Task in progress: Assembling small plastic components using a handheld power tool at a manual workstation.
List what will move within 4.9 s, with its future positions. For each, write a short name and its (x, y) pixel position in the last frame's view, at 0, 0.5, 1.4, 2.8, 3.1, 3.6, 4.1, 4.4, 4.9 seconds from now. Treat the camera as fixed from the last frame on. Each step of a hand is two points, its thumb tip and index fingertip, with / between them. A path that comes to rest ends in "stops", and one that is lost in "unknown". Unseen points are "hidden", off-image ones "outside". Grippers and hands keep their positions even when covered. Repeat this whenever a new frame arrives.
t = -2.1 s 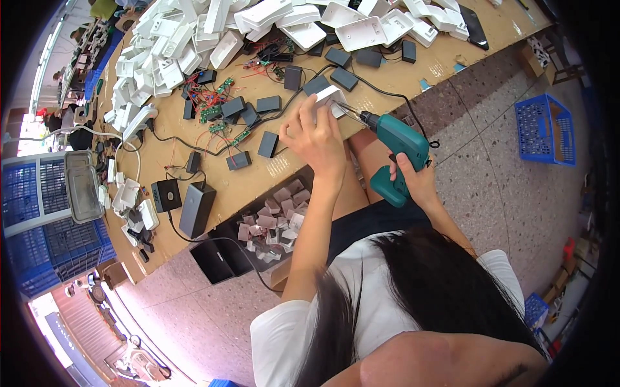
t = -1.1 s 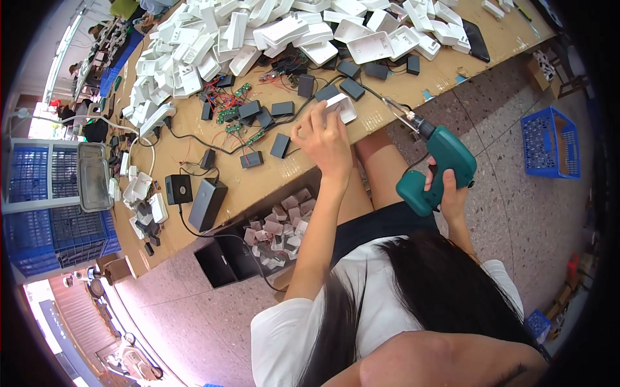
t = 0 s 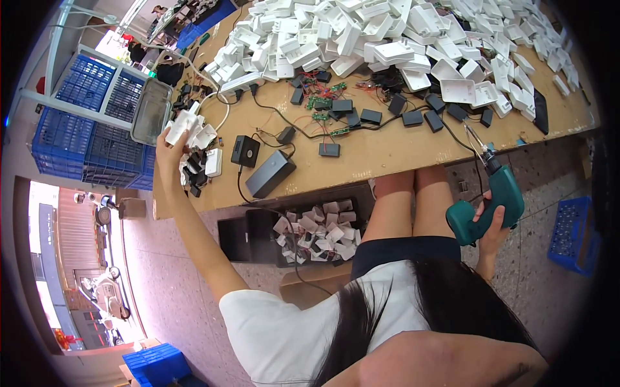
teal cordless soldering gun: (504, 195) (500, 172) (532, 193) (518, 177) (517, 176) (519, 175) (516, 176) (503, 176) (487, 175)
white plastic casing: (181, 128) (201, 162) stops
white plastic casing: hidden (293, 64) (398, 153) (412, 145) (412, 145) (412, 145) (412, 145) (412, 145) (417, 141)
small black box with wires: (371, 117) (371, 117) (371, 117) (371, 117) (371, 117) (377, 133) (355, 155) (382, 151) (423, 128)
left hand: (184, 135)/(173, 131) (299, 62)/(287, 54) (450, 173)/(435, 155) (365, 128)/(350, 125) (366, 120)/(360, 123) (404, 120)/(402, 119) (429, 137)/(430, 134) (442, 140)/(441, 138) (445, 129)/(442, 128)
right hand: (501, 203)/(489, 191) (498, 178)/(485, 171) (531, 199)/(520, 189) (518, 181)/(505, 175) (517, 181)/(504, 174) (518, 179)/(508, 172) (515, 179)/(504, 174) (502, 179)/(493, 176) (483, 180)/(479, 179)

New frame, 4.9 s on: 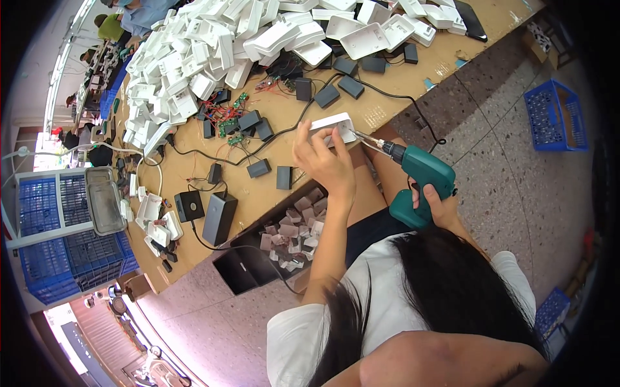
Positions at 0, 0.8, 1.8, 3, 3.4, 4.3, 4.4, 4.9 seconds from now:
teal cordless soldering gun: (426, 171) (413, 162) (388, 141) (386, 142) (387, 140) (399, 142) (400, 143) (411, 150)
white plastic casing: (332, 130) (330, 117) stops
left hand: (335, 131)/(328, 133) (335, 122)/(328, 126) (329, 115)/(323, 120) (326, 116)/(320, 121) unknown
right hand: (420, 185)/(415, 180) (405, 175)/(405, 169) (380, 153)/(384, 146) (380, 152)/(380, 154) (382, 150)/(381, 152) (394, 151)/(388, 151) (395, 152)/(389, 152) (404, 161)/(399, 160)

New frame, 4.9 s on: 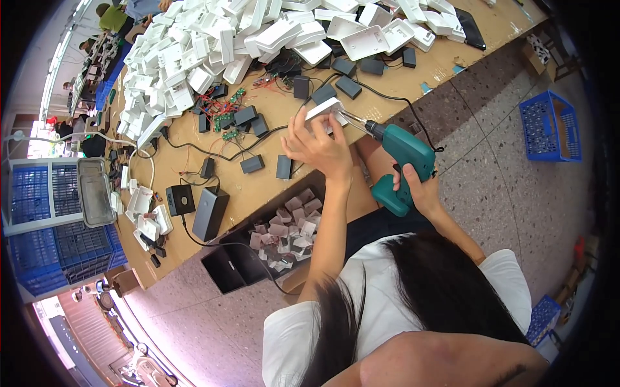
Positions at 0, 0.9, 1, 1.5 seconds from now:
teal cordless soldering gun: (408, 152) (534, 199) (525, 191) (448, 161)
white plastic casing: (325, 114) (433, 141) (425, 137) (328, 119)
left hand: (332, 117)/(325, 120) (419, 137)/(421, 131) (409, 138)/(412, 133) (331, 132)/(330, 131)
right hand: (401, 163)/(395, 162) (528, 214)/(522, 209) (519, 209)/(513, 204) (441, 172)/(429, 168)

